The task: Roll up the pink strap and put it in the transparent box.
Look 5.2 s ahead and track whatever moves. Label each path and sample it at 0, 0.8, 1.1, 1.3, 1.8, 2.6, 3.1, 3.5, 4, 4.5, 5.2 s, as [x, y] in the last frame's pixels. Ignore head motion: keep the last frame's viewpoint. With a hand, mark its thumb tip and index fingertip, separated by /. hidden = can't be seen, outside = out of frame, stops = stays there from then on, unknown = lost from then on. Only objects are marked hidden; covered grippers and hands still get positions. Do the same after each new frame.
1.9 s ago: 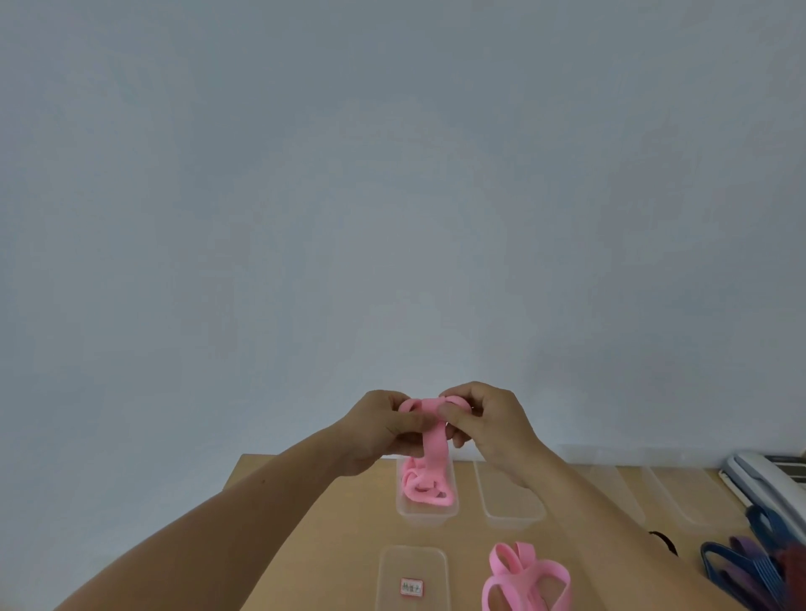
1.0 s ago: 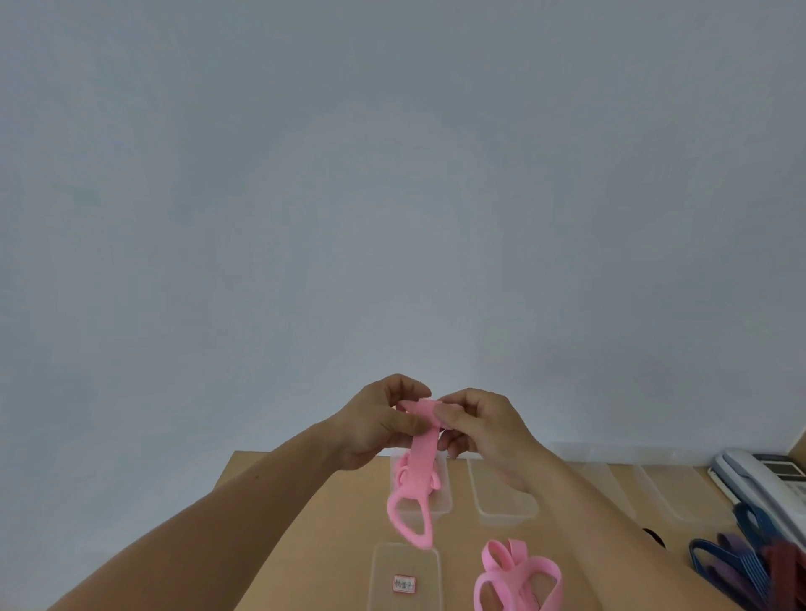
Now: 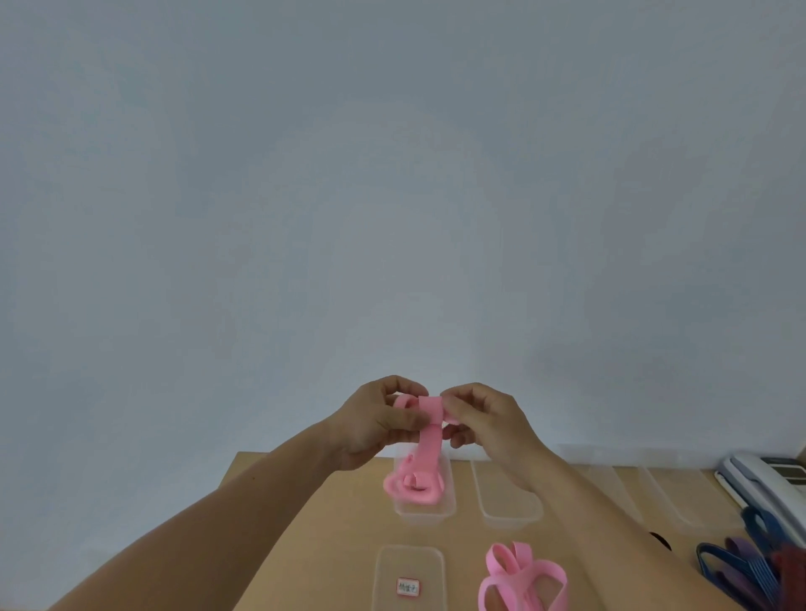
pink strap with loop handles: [428, 438] [433, 442] [428, 444] [432, 437] [426, 428] [428, 430] [436, 415] [436, 415] [428, 420] [425, 419] [415, 419]
left hand: [427, 425]/[424, 402] [428, 414]/[450, 426] [432, 427]/[431, 416] [430, 436]/[433, 407] [427, 410]/[440, 425] [427, 447]/[432, 410] [433, 433]/[425, 421] [428, 404]/[415, 403] [417, 405]/[398, 406] [416, 406]/[396, 404] [402, 407]/[387, 404]
right hand: [444, 403]/[441, 406] [436, 422]/[438, 403] [436, 421]/[439, 407] [437, 412]/[436, 417] [432, 436]/[431, 409] [439, 418]/[438, 428] [444, 416]/[449, 405] [440, 430]/[451, 408] [441, 422]/[440, 412] [436, 415]/[441, 413] [424, 413]/[426, 409]

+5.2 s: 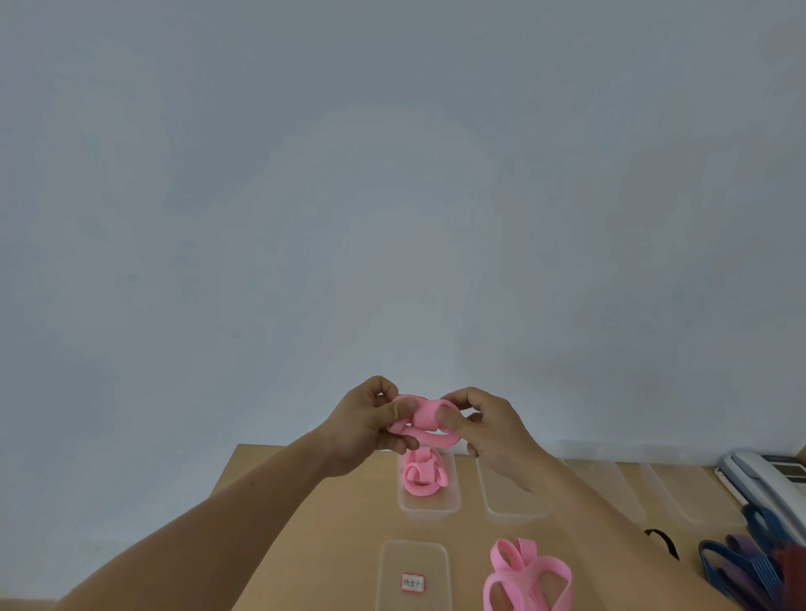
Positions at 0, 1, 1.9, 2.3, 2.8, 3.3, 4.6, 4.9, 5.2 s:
pink strap with loop handles: [427, 417] [379, 404] [409, 456] [434, 461] [427, 480] [425, 495] stops
transparent lid with label: [413, 581] [413, 581] [413, 581] [413, 581] [413, 581] [413, 581] outside outside [409, 598]
left hand: [413, 405]/[398, 401] [365, 388]/[360, 394] [405, 433]/[390, 436] [423, 447]/[417, 450] [416, 472]/[416, 465] [413, 487]/[411, 487] [396, 500]/[407, 485] [380, 519]/[387, 503] [379, 535]/[377, 527]
right hand: [436, 411]/[438, 407] [408, 400]/[399, 398] [422, 456]/[414, 437] [447, 461]/[434, 443] [431, 477]/[419, 474] [425, 495]/[424, 501] [402, 558]/[448, 551] [397, 584]/[449, 566] [423, 553]/[429, 556]

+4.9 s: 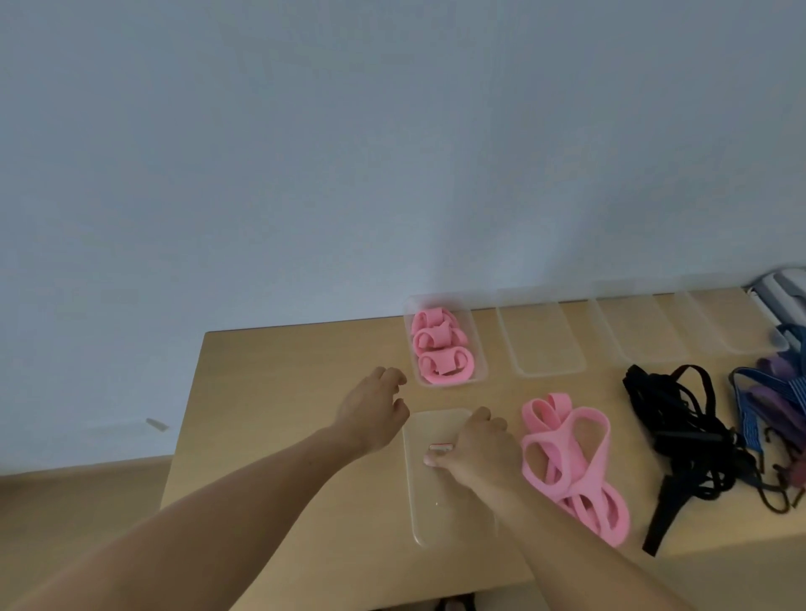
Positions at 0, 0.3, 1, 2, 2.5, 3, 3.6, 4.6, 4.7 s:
transparent lid with label: [443, 485] [442, 470] [447, 342] [444, 345] [454, 345] [456, 341] [455, 339] [462, 353] [462, 353]
left hand: [398, 398]/[402, 378] [399, 413]/[394, 402] [398, 318]/[393, 328] [422, 323]/[419, 295] [447, 348]/[421, 324] [443, 340]/[427, 334] [450, 344]/[434, 310] [526, 398]/[529, 389] [528, 405]/[530, 394]
right hand: [426, 457]/[478, 429] [453, 427]/[461, 431] [463, 313]/[471, 323] [466, 325]/[478, 334] [466, 311]/[454, 306] [461, 336]/[465, 344] [473, 375]/[464, 360] [550, 428]/[557, 434] [549, 440]/[549, 434]

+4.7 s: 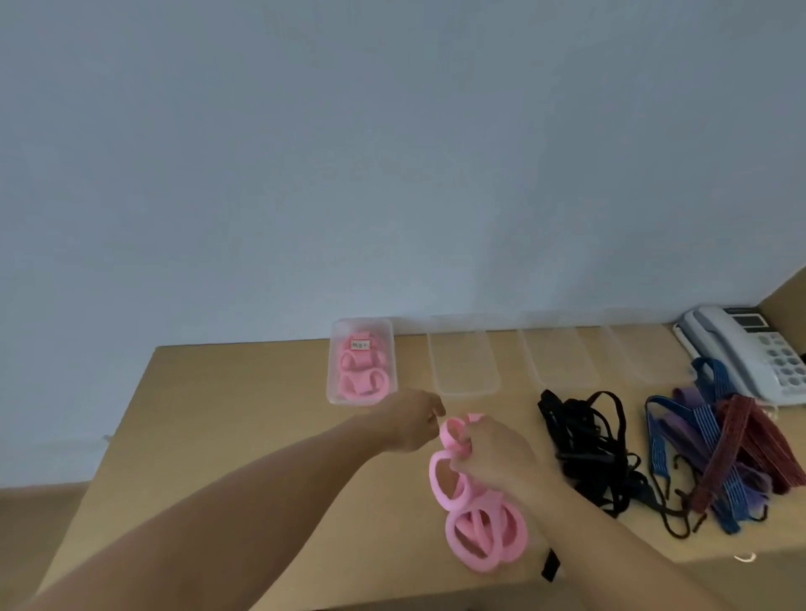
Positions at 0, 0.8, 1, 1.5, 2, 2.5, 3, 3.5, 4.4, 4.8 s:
pink strap with loop handles: [471, 490] [505, 417] [499, 403] [495, 390] [512, 340] [522, 363] [521, 366] [508, 363] [500, 364] [494, 347]
left hand: [432, 419]/[440, 411] [485, 352]/[487, 360] [484, 320]/[497, 336] [471, 285]/[467, 319] [495, 260]/[507, 270] [529, 266]/[514, 262] [517, 289]/[529, 303] [510, 268]/[506, 275] [504, 273]/[509, 284] [502, 271]/[494, 259]
right hand: [453, 455]/[457, 449] [494, 363]/[493, 367] [510, 325]/[511, 319] [511, 311]/[506, 311] [531, 244]/[527, 233] [546, 233]/[532, 262] [520, 269]/[529, 263] [515, 264]/[524, 260] [505, 281]/[506, 264] [516, 246]/[508, 274]

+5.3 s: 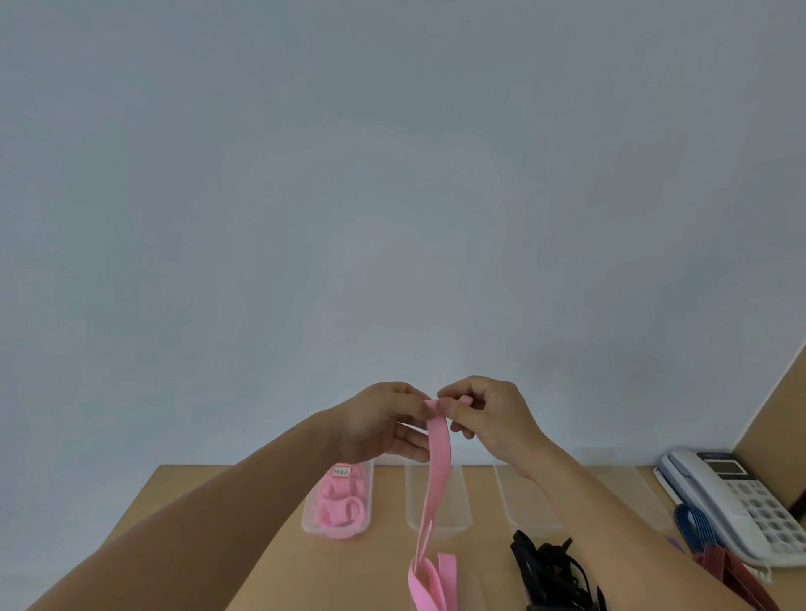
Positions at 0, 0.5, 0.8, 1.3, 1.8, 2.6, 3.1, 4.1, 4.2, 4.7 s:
pink strap with loop handles: [438, 469] [432, 472] [433, 458] [426, 474] [428, 455] [427, 449] [426, 442] [421, 438] [423, 434] [419, 422]
left hand: [434, 417]/[443, 420] [434, 417]/[432, 397] [438, 417]/[436, 419] [432, 410]/[430, 401] [434, 420]/[428, 419] [430, 422]/[425, 409] [432, 414]/[421, 411] [422, 420]/[421, 411] [422, 406]/[423, 408] [428, 425]/[421, 393]

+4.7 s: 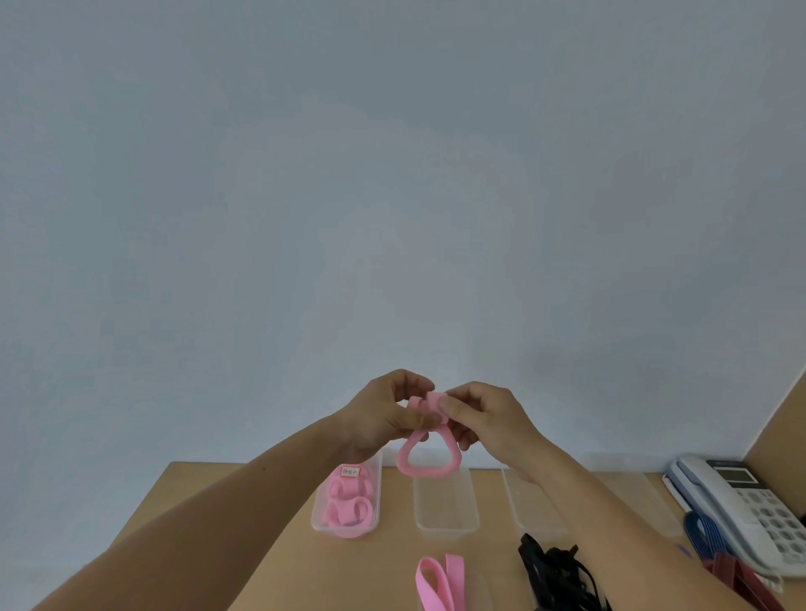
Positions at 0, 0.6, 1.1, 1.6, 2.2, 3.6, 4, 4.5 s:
pink strap with loop handles: [431, 422] [433, 422] [432, 414] [433, 408] [427, 411] [431, 472] [433, 474] [438, 474]
left hand: [440, 425]/[432, 394] [431, 414]/[438, 421] [433, 431]/[431, 397] [431, 430]/[436, 429] [424, 407]/[427, 419] [418, 475]/[424, 467] [416, 488]/[419, 484] [418, 490]/[414, 495]
right hand: [439, 401]/[440, 408] [430, 428]/[436, 403] [443, 400]/[440, 410] [441, 410]/[443, 394] [432, 426]/[432, 401] [434, 461]/[433, 465] [433, 461]/[435, 462] [455, 495]/[454, 483]

